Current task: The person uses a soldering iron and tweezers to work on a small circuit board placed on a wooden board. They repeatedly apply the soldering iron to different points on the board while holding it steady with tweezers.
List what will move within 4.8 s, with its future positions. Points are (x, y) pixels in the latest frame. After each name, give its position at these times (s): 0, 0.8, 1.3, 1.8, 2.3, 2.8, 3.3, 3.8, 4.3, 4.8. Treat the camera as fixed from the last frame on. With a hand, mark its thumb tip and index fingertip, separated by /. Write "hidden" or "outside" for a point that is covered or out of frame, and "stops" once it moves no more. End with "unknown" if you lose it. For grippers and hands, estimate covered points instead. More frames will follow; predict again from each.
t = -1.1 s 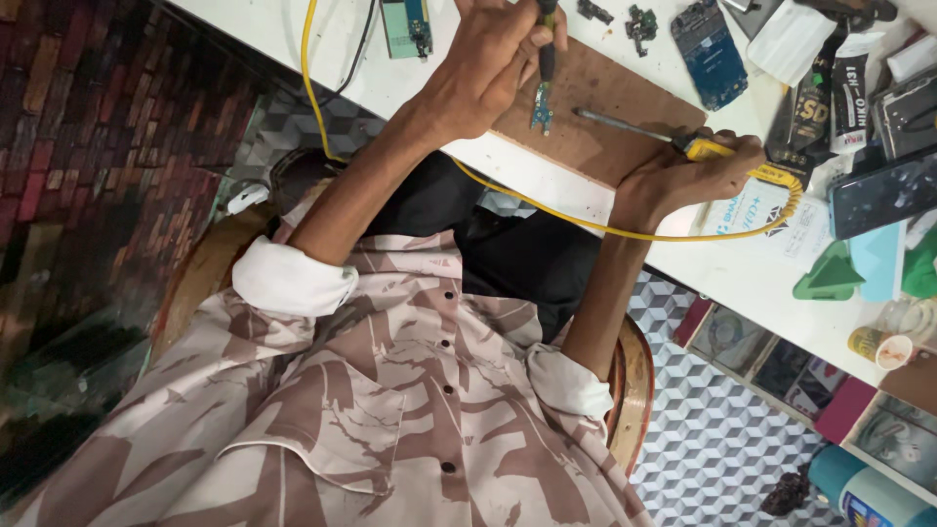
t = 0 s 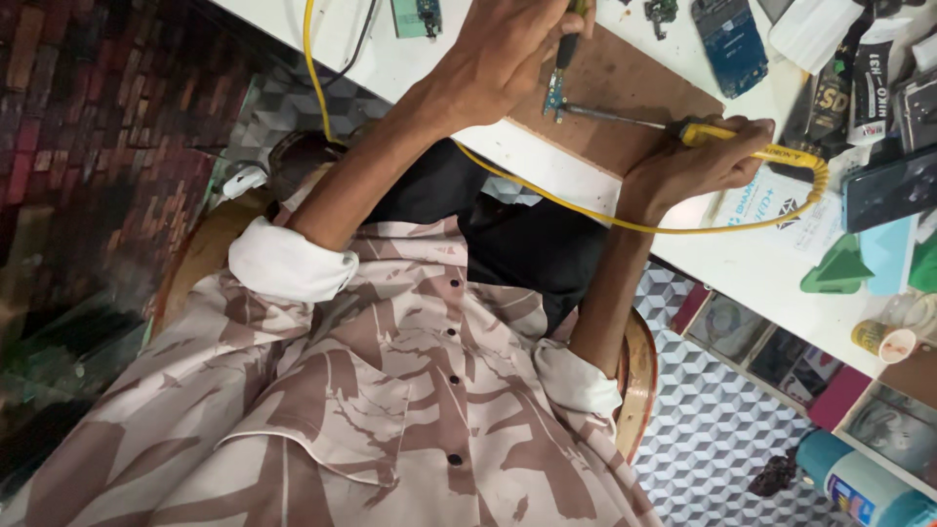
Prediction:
yellow soldering iron: (700, 135) (691, 118) (654, 109) (640, 94) (646, 114) (664, 94) (645, 110) (684, 198) (656, 161) (650, 169)
left hand: (563, 28)/(585, 12) (555, 26)/outside (551, 35)/outside (562, 29)/outside (570, 29)/(587, 5) (585, 21)/(588, 16) (576, 21)/(588, 25) (562, 17)/(577, 11) (557, 27)/(578, 28) (563, 30)/(580, 30)
right hand: (772, 133)/(723, 141) (773, 107)/(723, 119) (676, 69)/(670, 104) (627, 69)/(643, 90) (644, 78)/(656, 106) (671, 58)/(693, 77) (662, 86)/(666, 102) (752, 194)/(723, 192) (726, 159)/(689, 165) (710, 163)/(672, 175)

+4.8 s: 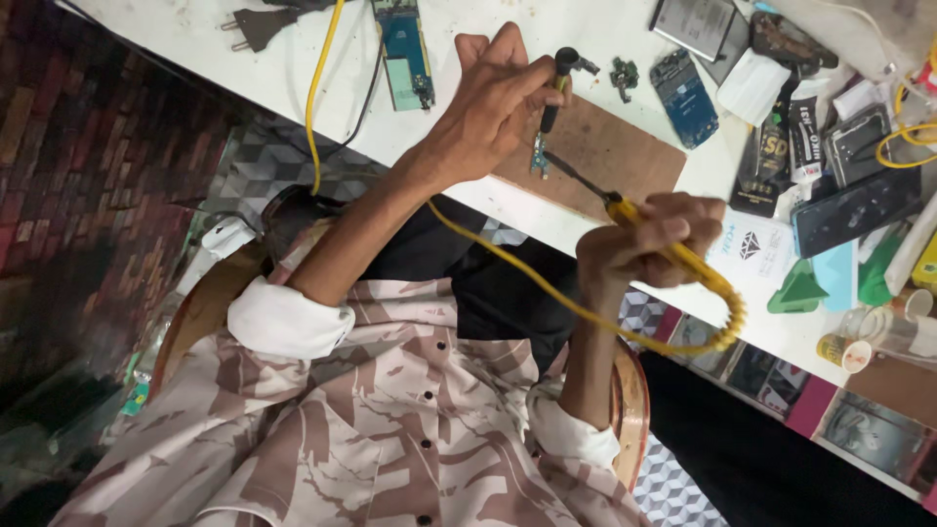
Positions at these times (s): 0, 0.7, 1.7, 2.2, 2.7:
right hand: (683, 211)/(650, 219) (677, 200)/(645, 215) (681, 194)/(648, 210) (672, 224)/(641, 239) (679, 211)/(642, 227)

